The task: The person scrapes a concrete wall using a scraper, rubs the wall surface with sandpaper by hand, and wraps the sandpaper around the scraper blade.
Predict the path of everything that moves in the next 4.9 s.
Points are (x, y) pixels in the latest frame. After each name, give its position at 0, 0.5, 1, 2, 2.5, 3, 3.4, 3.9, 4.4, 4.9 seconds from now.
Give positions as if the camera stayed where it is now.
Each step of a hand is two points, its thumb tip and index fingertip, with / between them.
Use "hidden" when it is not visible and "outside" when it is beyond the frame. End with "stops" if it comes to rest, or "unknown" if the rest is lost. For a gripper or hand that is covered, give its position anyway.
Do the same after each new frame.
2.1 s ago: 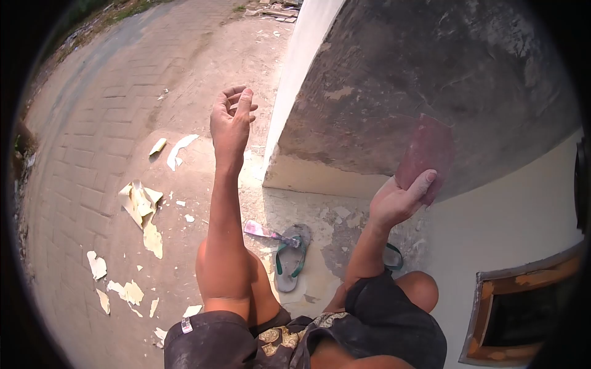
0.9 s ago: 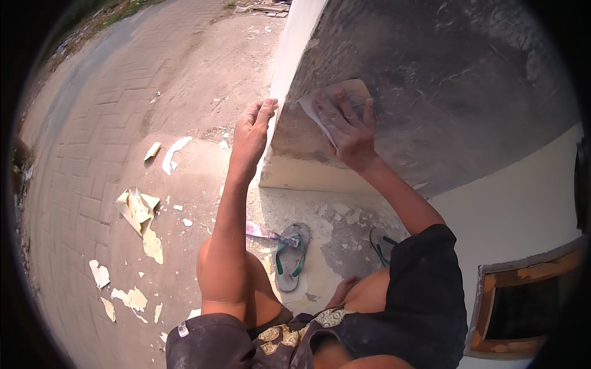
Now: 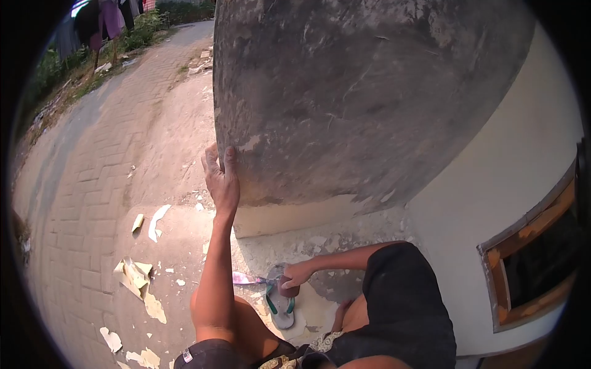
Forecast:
maroon sandpaper sheet: (288, 285) (297, 157) (283, 135) (242, 148) (251, 161) (245, 145) (237, 131) (287, 264) (315, 267) (309, 268)
left hand: (229, 148)/(225, 145) (165, 175)/(189, 186) (171, 179)/(194, 177) (180, 183)/(191, 182) (180, 182)/(189, 182) (179, 180)/(187, 187) (174, 181)/(184, 183) (174, 177)/(186, 172) (192, 174)/(199, 178) (201, 172)/(205, 174)
right hand: (285, 288)/(288, 284) (286, 192)/(273, 174) (263, 161)/(251, 146) (242, 163)/(220, 152) (261, 167)/(234, 160) (250, 150)/(225, 137) (246, 157)/(223, 143) (289, 268)/(290, 263) (308, 266)/(314, 259) (303, 267)/(310, 260)

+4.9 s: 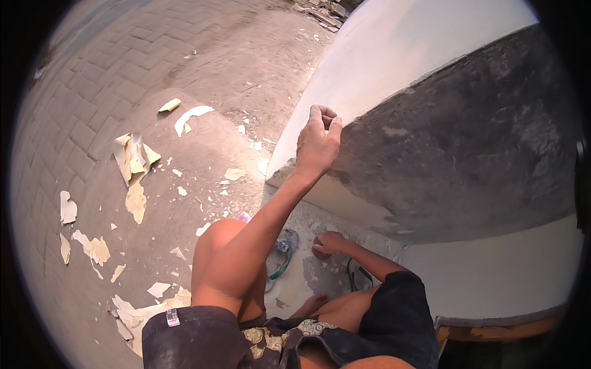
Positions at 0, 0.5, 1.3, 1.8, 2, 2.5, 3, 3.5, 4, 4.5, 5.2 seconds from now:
maroon sandpaper sheet: (319, 251) (346, 214) (326, 184) (321, 190) (311, 202) (362, 203) (345, 184) (358, 177) (357, 177) (356, 178) (365, 175)
pink-stained scraper with dark handle: (280, 245) (280, 245) (268, 231) (307, 233) (357, 237) (461, 166) (384, 181) (393, 169) (392, 166) (390, 168) (398, 163)
left hand: (335, 117)/(331, 120) (357, 124)/(344, 153) (329, 175)/(320, 173) (338, 176)/(323, 171) (331, 190)/(323, 184) (388, 170)/(375, 160) (377, 155)/(365, 156) (385, 141)/(367, 152) (383, 140)/(367, 151) (382, 142)/(369, 150) (390, 139)/(373, 150)
right hand: (316, 247)/(323, 244) (354, 213)/(344, 210) (270, 255)/(272, 240) (314, 244)/(312, 233) (359, 240)/(355, 234) (442, 169)/(438, 149) (368, 176)/(367, 164) (372, 169)/(376, 158) (371, 169)/(379, 155) (368, 168)/(374, 159) (371, 165)/(381, 151)

